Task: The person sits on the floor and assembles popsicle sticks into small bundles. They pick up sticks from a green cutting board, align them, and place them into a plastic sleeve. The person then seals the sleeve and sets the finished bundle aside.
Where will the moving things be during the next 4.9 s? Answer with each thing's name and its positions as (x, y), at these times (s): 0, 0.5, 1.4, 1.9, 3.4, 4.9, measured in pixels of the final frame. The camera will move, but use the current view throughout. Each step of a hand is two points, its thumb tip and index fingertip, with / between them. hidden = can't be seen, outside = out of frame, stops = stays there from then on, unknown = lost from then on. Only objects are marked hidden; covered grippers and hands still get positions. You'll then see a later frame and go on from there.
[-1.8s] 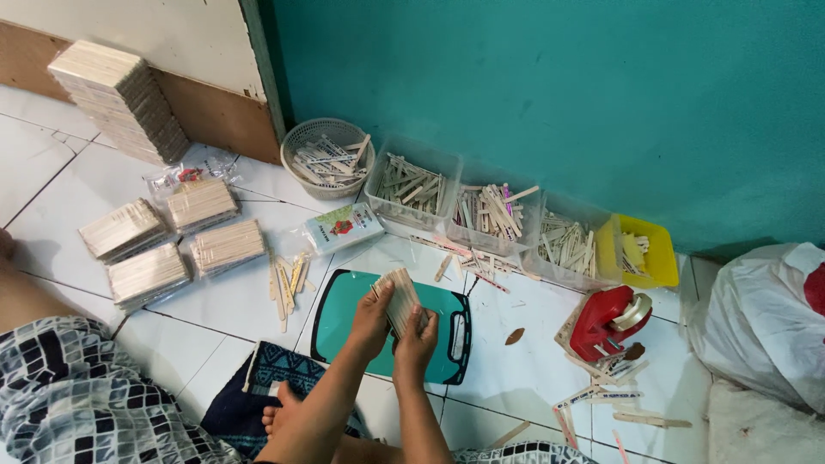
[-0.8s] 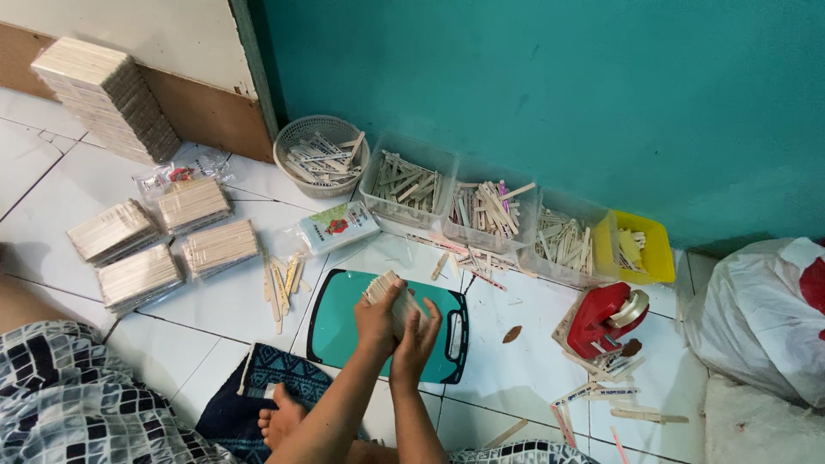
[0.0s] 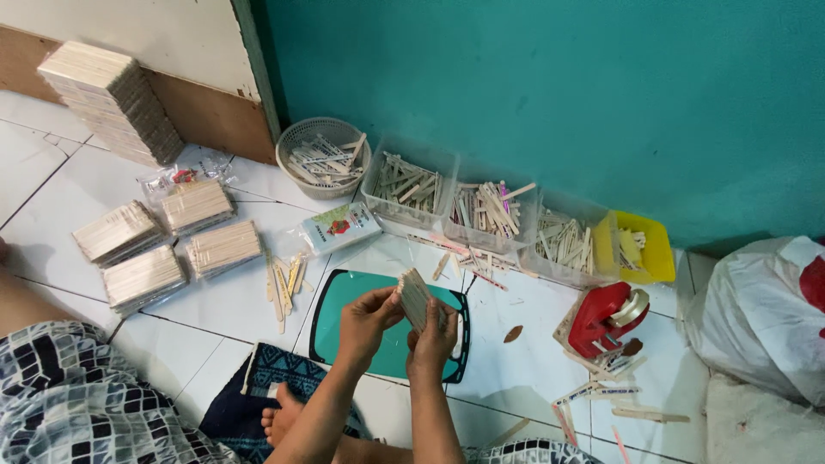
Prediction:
bundle of wooden popsicle sticks: (416, 299) (403, 305) (391, 322) (381, 323) (354, 310) (355, 305)
left hand: (400, 292)/(400, 287) (384, 296)/(394, 298) (323, 271)/(328, 270) (354, 293)/(362, 291) (364, 287)/(364, 283) (369, 291)/(364, 291)
right hand: (434, 297)/(432, 301) (418, 298)/(414, 309) (411, 305)/(409, 309) (410, 305)/(399, 313) (386, 312)/(377, 308) (356, 330)/(366, 315)

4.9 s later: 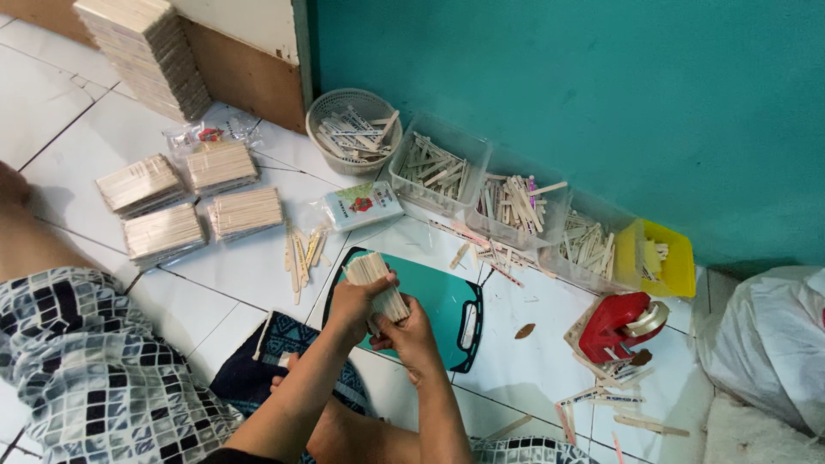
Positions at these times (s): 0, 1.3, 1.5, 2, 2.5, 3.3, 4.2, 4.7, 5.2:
bundle of wooden popsicle sticks: (378, 287) (399, 300) (400, 297) (416, 294) (418, 297) (479, 302) (422, 302) (399, 319) (392, 307)
clear plastic sleeve: hidden hidden hidden hidden hidden (362, 235) (356, 325) (353, 330) (373, 332)
left hand: (394, 276)/(388, 274) (419, 280)/(406, 275) (426, 282)/(411, 275) (441, 289)/(430, 285) (441, 289)/(437, 287) (374, 258)/(378, 258) (363, 323)/(363, 329) (367, 340)/(354, 347) (389, 342)/(394, 333)
right hand: (377, 313)/(387, 298) (464, 315)/(449, 296) (458, 311)/(445, 296) (454, 305)/(444, 298) (454, 295)/(446, 296) (508, 301)/(497, 308) (443, 292)/(435, 307) (408, 295)/(407, 313) (416, 302)/(406, 311)

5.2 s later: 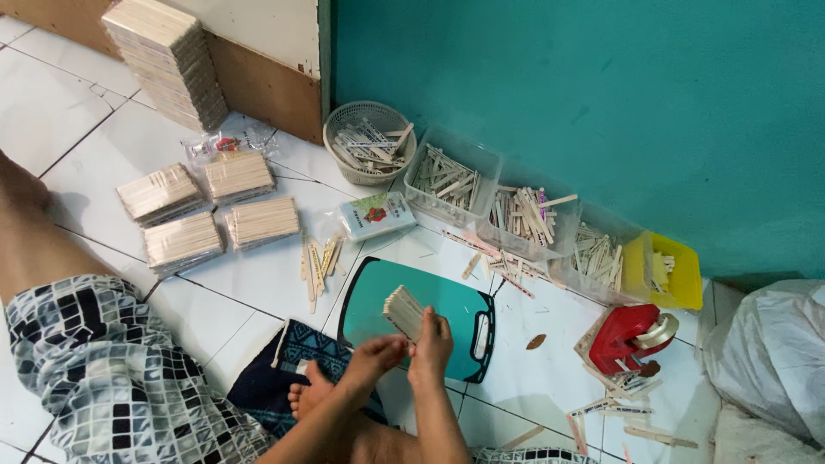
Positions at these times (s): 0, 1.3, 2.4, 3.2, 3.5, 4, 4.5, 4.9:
bundle of wooden popsicle sticks: (406, 314) (448, 307) (433, 308) (430, 311) (435, 309) (397, 300) (373, 314) (358, 307)
clear plastic sleeve: (387, 339) (377, 300) (401, 283) (411, 287) (408, 290) (393, 295) (373, 317) (358, 311)
left hand: (403, 349)/(406, 341) (395, 299)/(399, 293) (390, 289)/(408, 279) (393, 278)/(411, 267) (427, 306)/(422, 292) (408, 290)/(402, 287) (391, 311)/(393, 313) (376, 319)/(377, 310)
right hand: (430, 310)/(419, 319) (477, 306)/(474, 308) (466, 308)/(461, 310) (459, 309)/(448, 312) (459, 309)/(456, 307) (425, 308)/(426, 298) (389, 335)/(389, 310) (370, 331)/(374, 313)

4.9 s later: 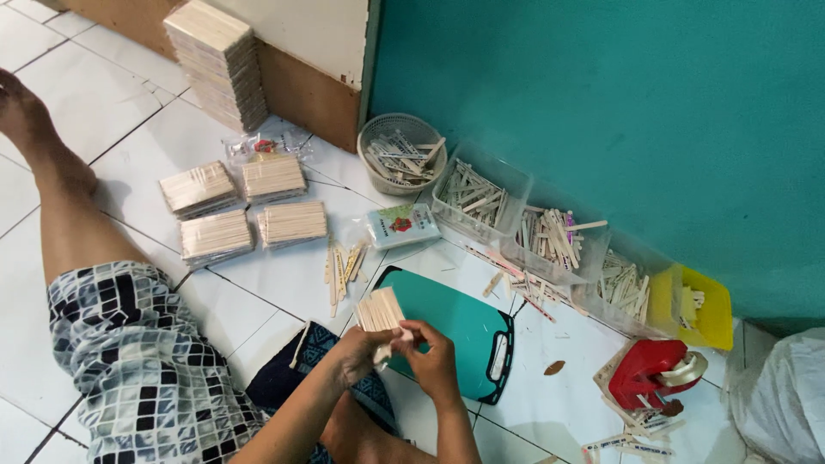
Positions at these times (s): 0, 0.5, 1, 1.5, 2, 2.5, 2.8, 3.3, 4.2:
bundle of wooden popsicle sticks: (382, 317) (370, 317) (256, 293) (291, 280) (292, 288) (303, 290) (309, 289) (278, 283) (305, 286)
clear plastic sleeve: (382, 321) (370, 320) (258, 297) (292, 284) (293, 292) (304, 294) (310, 292) (282, 285) (307, 290)
printed wooden popsicle stick: hidden hidden (342, 274) (346, 300) (364, 316) (319, 321) (305, 313) hidden hidden
plain wooden popsicle stick: hidden hidden hidden (316, 267) (316, 267) (320, 273) (322, 277) (326, 283) (359, 311)
left hand: (399, 330)/(399, 322) (382, 333)/(382, 321) (267, 293)/(264, 285) (273, 287)/(294, 280) (275, 294)/(295, 285) (286, 297)/(306, 290) (298, 299)/(315, 293) (272, 296)/(286, 291) (294, 302)/(309, 289)
right hand: (393, 342)/(397, 324) (360, 354)/(380, 321) (344, 293)/(349, 297) (362, 312)/(362, 307) (373, 346)/(367, 350) (334, 334)/(333, 325) (312, 323)/(311, 316) (327, 312)/(331, 311) (358, 323)/(362, 313)

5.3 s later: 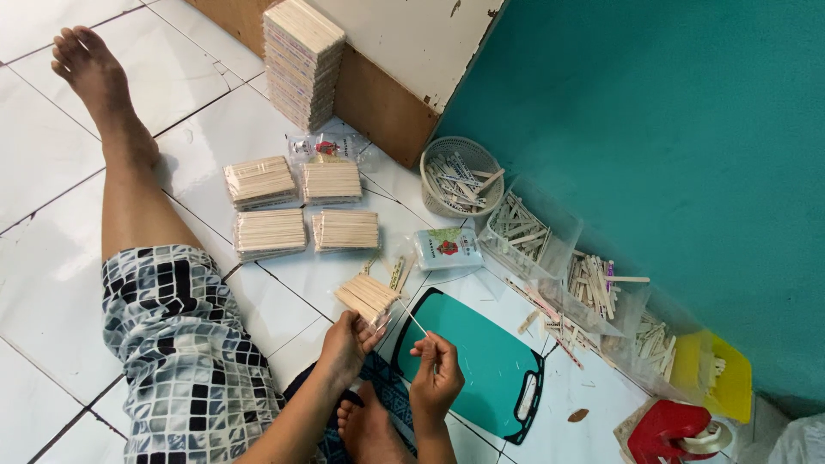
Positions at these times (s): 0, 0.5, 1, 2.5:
bundle of wooden popsicle sticks: (367, 298) (348, 299) (349, 301) (424, 329)
clear plastic sleeve: (369, 302) (350, 301) (352, 305) (424, 333)
plain wooden popsicle stick: (418, 325) (393, 330) (395, 330) outside
left hand: (357, 314)/(370, 309) (358, 302)/(360, 308) (366, 308)/(361, 305) (432, 357)/(430, 344)
right hand: (427, 344)/(425, 334) (412, 346)/(408, 340) (406, 353)/(407, 342) outside

